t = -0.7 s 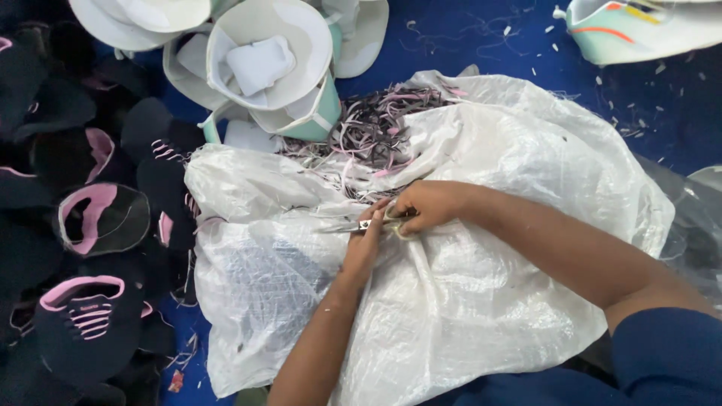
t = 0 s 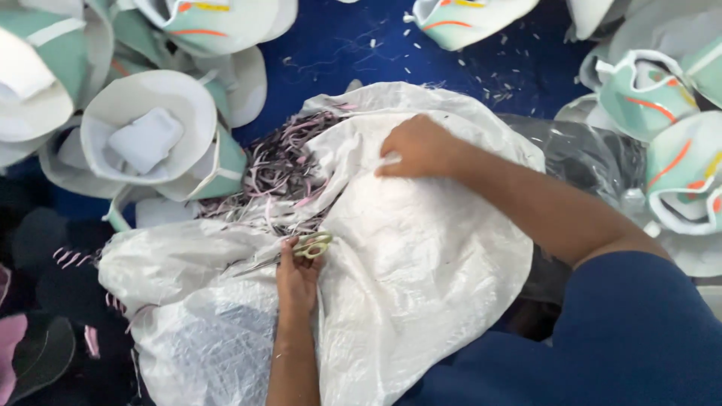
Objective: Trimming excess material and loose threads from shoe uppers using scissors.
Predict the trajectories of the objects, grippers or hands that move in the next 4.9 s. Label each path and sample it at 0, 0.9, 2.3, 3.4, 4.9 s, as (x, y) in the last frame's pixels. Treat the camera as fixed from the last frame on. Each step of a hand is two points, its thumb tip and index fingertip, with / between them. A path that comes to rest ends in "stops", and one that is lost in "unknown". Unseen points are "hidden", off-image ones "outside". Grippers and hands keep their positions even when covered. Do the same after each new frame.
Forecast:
scissors with pale yellow handles: (298, 251) (285, 250) (283, 257) (282, 241) (285, 244)
bunch of mint and white shoe uppers: hidden hidden (413, 7) (471, 47) (471, 47)
left hand: (283, 245)/(299, 238) (274, 246)/(285, 237) (274, 249)/(284, 243) (271, 235)/(282, 228) (274, 236)/(284, 232)
right hand: (381, 177)/(379, 162) (479, 120)/(481, 117) (302, 7)/(312, 22) outside (262, 61)/(266, 55)

